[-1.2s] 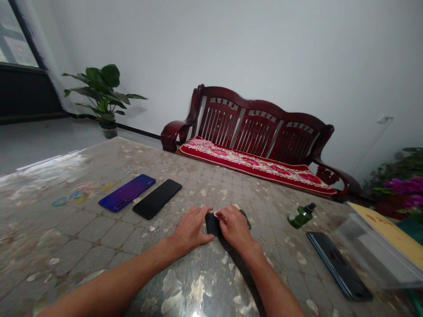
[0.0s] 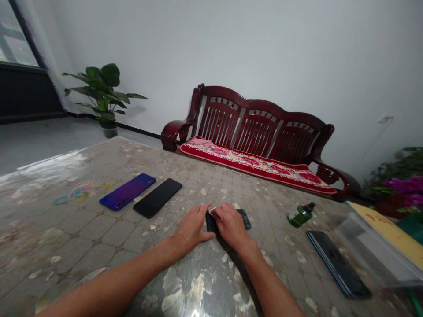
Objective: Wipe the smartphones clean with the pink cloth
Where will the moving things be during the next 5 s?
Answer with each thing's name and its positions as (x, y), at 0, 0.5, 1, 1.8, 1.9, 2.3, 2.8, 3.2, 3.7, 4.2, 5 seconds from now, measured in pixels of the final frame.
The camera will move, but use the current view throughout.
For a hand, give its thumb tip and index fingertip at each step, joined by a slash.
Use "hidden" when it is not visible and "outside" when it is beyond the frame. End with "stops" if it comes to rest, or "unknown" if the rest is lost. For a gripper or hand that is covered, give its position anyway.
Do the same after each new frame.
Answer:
small pink cloth: (213, 210) (211, 217) (225, 220) (243, 217) (239, 220) (239, 217) (239, 215) (236, 213) (234, 213) (240, 214) (238, 215)
right hand: (215, 214)/(211, 216) (217, 221)/(209, 222) (231, 223)/(223, 223) (246, 219)/(241, 218) (243, 222)/(237, 220) (244, 219)/(239, 219) (244, 216)/(238, 215) (239, 216)/(233, 215) (238, 216)/(231, 215) (243, 217)/(237, 215) (242, 219)/(236, 217)

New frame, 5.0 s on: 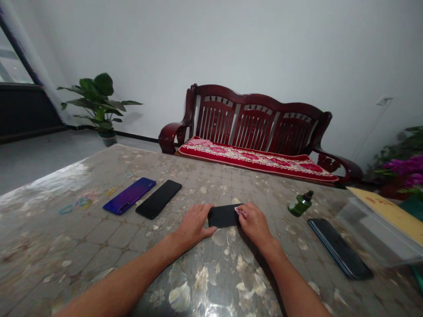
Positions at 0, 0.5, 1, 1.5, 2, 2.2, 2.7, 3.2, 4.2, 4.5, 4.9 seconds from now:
dark blue-gray smartphone: (227, 215) (227, 215) (228, 215) (229, 210) (227, 208) (228, 206) (226, 206) (227, 202) (218, 216) (214, 216) (212, 205)
small pink cloth: (239, 210) (239, 207) (246, 208) (251, 205) (227, 202) (245, 197) (232, 198) (249, 201) (236, 197) (226, 209) (243, 193)
left hand: (214, 226)/(215, 209) (213, 227)/(216, 213) (214, 227)/(216, 213) (215, 220)/(217, 212) (215, 213)/(214, 210) (215, 212)/(215, 208) (213, 209)/(213, 208) (210, 208)/(211, 210) (218, 223)/(222, 209) (216, 221)/(221, 208) (219, 215)/(221, 202)
right hand: (243, 212)/(236, 211) (242, 208)/(237, 208) (248, 209)/(245, 210) (252, 203)/(249, 203) (232, 208)/(225, 204) (247, 201)/(241, 197) (236, 204)/(229, 201) (251, 195)/(248, 195) (243, 203)/(234, 200) (236, 219)/(225, 213) (250, 198)/(242, 195)

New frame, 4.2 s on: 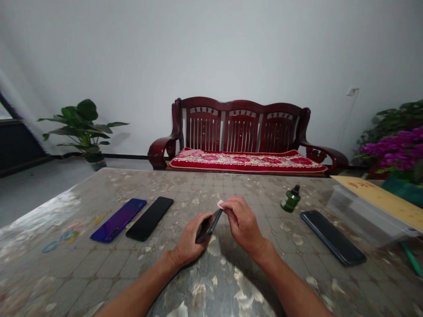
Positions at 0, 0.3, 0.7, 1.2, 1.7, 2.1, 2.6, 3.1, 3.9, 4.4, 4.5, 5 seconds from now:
dark blue-gray smartphone: (210, 225) (206, 226) (202, 216) (202, 199) (208, 205) (207, 203) (205, 196) (218, 204) (226, 225) (225, 218) (226, 218) (228, 220)
small pink cloth: (221, 204) (211, 218) (228, 199) (212, 218) (215, 212) (220, 210) (217, 215) (213, 217) (240, 205) (240, 210) (241, 211) (244, 214)
left hand: (210, 233)/(213, 217) (208, 231)/(212, 217) (208, 225)/(210, 211) (200, 188)/(212, 187) (202, 197)/(211, 192) (201, 194)/(213, 189) (192, 185)/(215, 183) (203, 192)/(230, 198) (224, 204)/(236, 221) (221, 236)/(217, 212) (222, 235)/(219, 214) (221, 234)/(219, 215)
right hand: (229, 209)/(220, 207) (222, 226)/(209, 222) (235, 203)/(226, 201) (220, 225)/(208, 221) (224, 221)/(213, 214) (227, 220)/(216, 214) (226, 225)/(212, 219) (221, 223)/(209, 220) (237, 200)/(237, 202) (237, 203)/(237, 205) (238, 204)/(238, 206) (241, 209)/(242, 214)

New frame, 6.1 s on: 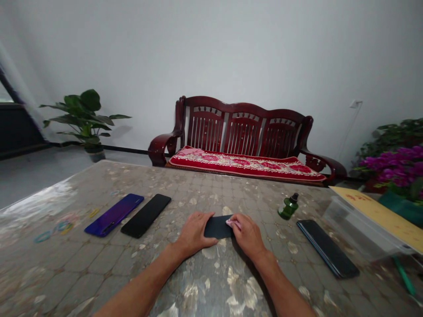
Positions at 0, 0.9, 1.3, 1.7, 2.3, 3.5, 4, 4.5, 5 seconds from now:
small pink cloth: (232, 224) (231, 219) (227, 218) (217, 219) (213, 219) (220, 217) (223, 220) (211, 216) (215, 225)
left hand: (214, 241)/(214, 215) (207, 236)/(207, 214) stops
right hand: (233, 221)/(231, 224) (234, 222)/(227, 221) (231, 220)/(225, 221) (222, 222)/(215, 222) (219, 222)/(212, 223) (224, 219)/(218, 221) (226, 220)/(220, 223) (214, 216)/(211, 218) (220, 226)/(215, 229)

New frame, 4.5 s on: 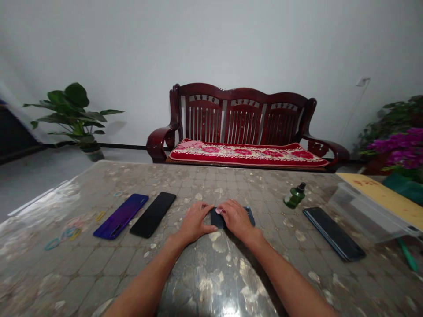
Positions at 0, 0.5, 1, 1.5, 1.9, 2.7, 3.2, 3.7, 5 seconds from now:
small pink cloth: (219, 210) (223, 219) (240, 219) (241, 201) (233, 195) (229, 203) (222, 200) (222, 201) (232, 199)
left hand: (216, 229)/(215, 208) (217, 228)/(215, 209) (216, 226)/(215, 208) (219, 232)/(212, 216) (223, 241)/(222, 223) (223, 240)/(227, 228) stops
right hand: (221, 211)/(218, 212) (228, 220)/(223, 223) (246, 221)/(240, 220) (243, 201)/(239, 202) (233, 194)/(230, 195) (231, 204)/(227, 206) (226, 200)/(222, 203) (225, 201)/(221, 205) (235, 200)/(230, 201)

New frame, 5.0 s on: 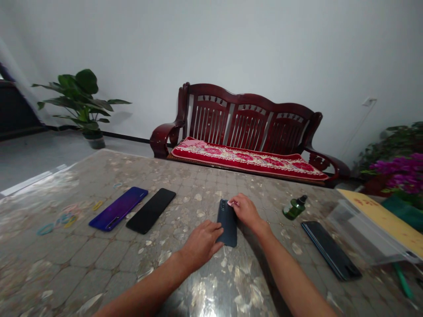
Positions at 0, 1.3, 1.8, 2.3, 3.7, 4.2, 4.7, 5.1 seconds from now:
small pink cloth: (231, 203) (229, 206) (229, 214) (231, 213) (226, 209) (232, 225) (244, 216) (247, 215)
left hand: (221, 244)/(224, 235) (220, 244)/(224, 235) (220, 244)/(223, 236) (220, 244)/(224, 235) (221, 243)/(219, 241) (221, 241)/(218, 241) (217, 214)/(234, 210) (212, 218)/(230, 205)
right hand: (234, 205)/(229, 206) (231, 208)/(227, 208) (233, 216)/(225, 216) (233, 216)/(228, 216) (229, 213)/(223, 213) (229, 227)/(225, 226) (244, 213)/(240, 210) (245, 212)/(242, 209)

